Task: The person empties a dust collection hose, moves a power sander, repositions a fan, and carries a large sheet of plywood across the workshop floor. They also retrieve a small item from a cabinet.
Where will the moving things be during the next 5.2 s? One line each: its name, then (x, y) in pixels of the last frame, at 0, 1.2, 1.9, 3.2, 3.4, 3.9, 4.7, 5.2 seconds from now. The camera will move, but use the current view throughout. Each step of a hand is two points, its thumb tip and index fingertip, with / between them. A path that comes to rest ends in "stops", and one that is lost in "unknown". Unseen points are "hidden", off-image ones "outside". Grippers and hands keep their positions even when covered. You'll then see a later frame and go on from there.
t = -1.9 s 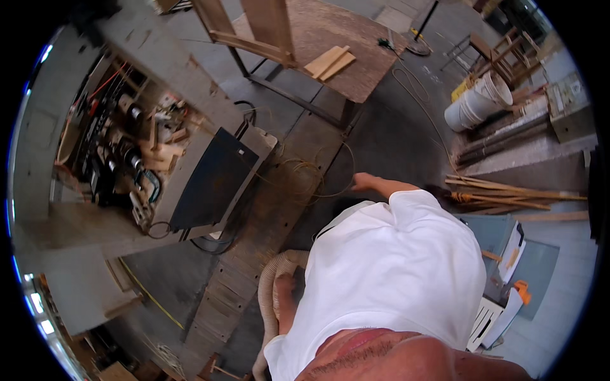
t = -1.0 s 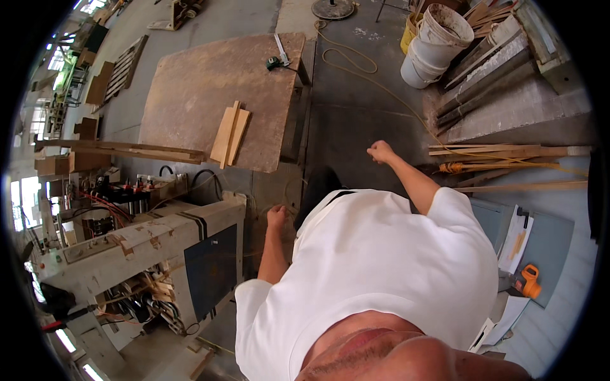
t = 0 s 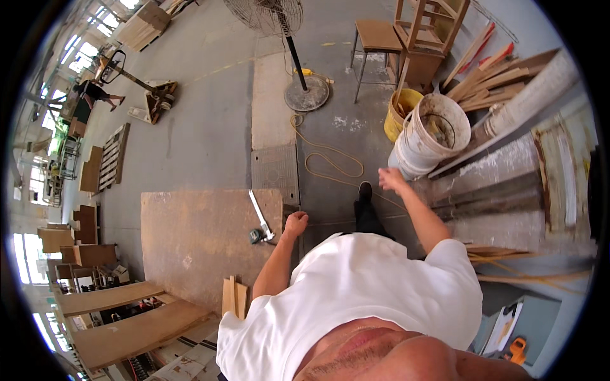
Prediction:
black pedestal fan with wire cage: (284, 33) (284, 33) (284, 33) (258, 77) (247, 88) (223, 82) (196, 94) (183, 85)
left hand: (307, 217)/(306, 217) (279, 117)/(279, 119) (317, 73)/(315, 78) (272, 39)/(267, 42) (260, 48)/(255, 52) (234, 51)/(231, 52) (213, 86)/(208, 89) (333, 115)/(336, 121)
right hand: (380, 168)/(380, 174) outside (293, 14)/(296, 18) (267, 32)/(261, 33) (256, 43)/(249, 44) (231, 52)/(225, 53) (207, 86)/(202, 88) (199, 83)/(195, 86)

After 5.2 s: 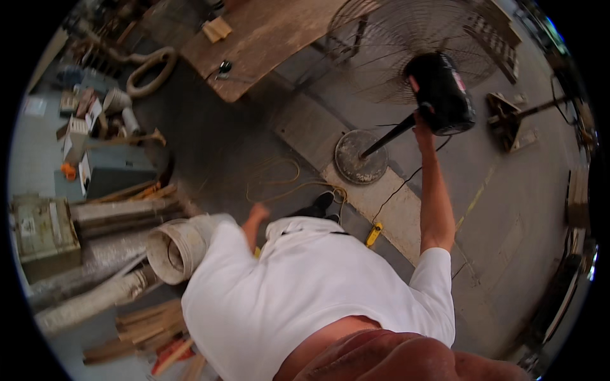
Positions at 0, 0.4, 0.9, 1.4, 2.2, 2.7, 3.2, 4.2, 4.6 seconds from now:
black pedestal fan with wire cage: (417, 86) (404, 75) (404, 75) (404, 75) hidden hidden hidden hidden hidden
left hand: (271, 212)/(266, 210) (256, 222)/(255, 224) (218, 188)/(220, 189) (209, 214)/(212, 219) (191, 200)/(190, 201) (133, 152)/(137, 154) (147, 153)/(149, 156) (118, 94)/(120, 97) (136, 86)/(136, 91)
right hand: (413, 112)/(419, 108) (375, 186)/(379, 187) (313, 194)/(316, 196) (240, 134)/(242, 135) (93, 82)/(89, 78) unknown

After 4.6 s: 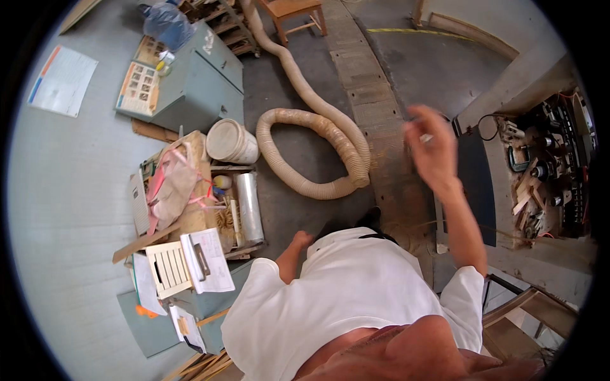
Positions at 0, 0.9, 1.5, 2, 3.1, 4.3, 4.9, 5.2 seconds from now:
large plywood sheet with wooden feet: (477, 21) (477, 21) (477, 21) (477, 21) (477, 21) outside (472, 4) (480, 13)
left hand: (314, 235)/(309, 235) (363, 87)/(362, 91) (355, 78)/(354, 82) (359, 25)/(360, 28) outside unknown
right hand: (414, 136)/(418, 117) (430, 122)/(431, 125) (431, 84)/(431, 89) (424, 35)/(425, 38) outside outside outside outside

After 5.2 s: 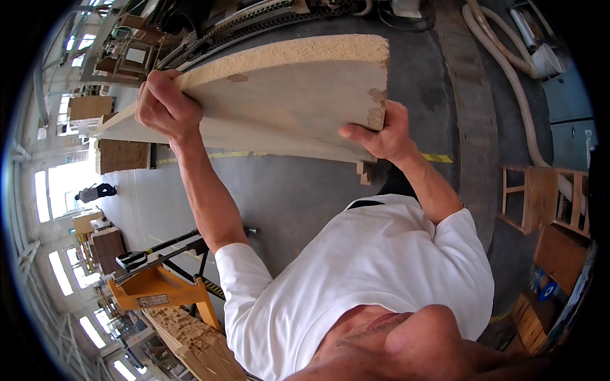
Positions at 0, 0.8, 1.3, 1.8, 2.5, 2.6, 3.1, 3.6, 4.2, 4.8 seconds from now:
large plywood sheet with wooden feet: (272, 110) (239, 49) (237, 28) (238, 32) (245, 29) (251, 28) (256, 33) (270, 1) outside (199, 73)
left hand: (161, 75)/(179, 76) outside outside outside outside outside outside outside unknown
right hand: (341, 133)/(352, 103) outside outside outside outside outside outside outside unknown

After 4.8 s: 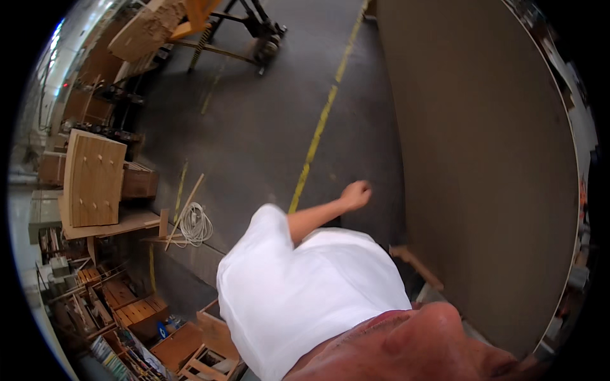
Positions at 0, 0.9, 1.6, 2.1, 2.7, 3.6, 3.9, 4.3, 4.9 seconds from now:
large plywood sheet with wooden feet: (481, 167) (481, 167) (481, 167) (481, 167) (481, 167) (402, 6) (436, 16) (470, 37) (481, 52)
left hand: (380, 186)/(380, 183) (287, 133)/(286, 136) (309, 10)/(308, 14) outside outside outside outside outside outside
right hand: (435, 293)/(425, 294) (393, 87)/(395, 90) (376, 52)/(376, 54) outside outside outside outside (440, 1)/(441, 3) (455, 16)/(454, 17)

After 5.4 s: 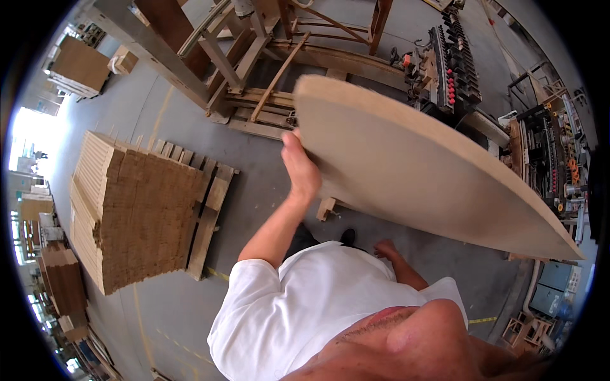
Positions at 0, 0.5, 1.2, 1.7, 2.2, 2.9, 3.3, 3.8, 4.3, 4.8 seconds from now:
large plywood sheet with wooden feet: (419, 171) (367, 155) (420, 154) (469, 119) stops
left hand: (284, 138)/(305, 128) (327, 187)/(337, 159) (336, 168)/(340, 150) (315, 171)/(316, 163) (295, 226)/(293, 222) (404, 380)/outside (418, 323)/(416, 318) (439, 319)/(436, 319) (482, 334)/(479, 330) (491, 331)/(484, 331)
right hand: (374, 247)/(375, 248) (348, 237)/(350, 238) (311, 270)/(314, 273) (320, 271)/(322, 270) (296, 332)/(292, 332) outside (331, 352)/(329, 352) (425, 374)/(422, 373) (454, 360)/(450, 359) (473, 357)/(472, 359)

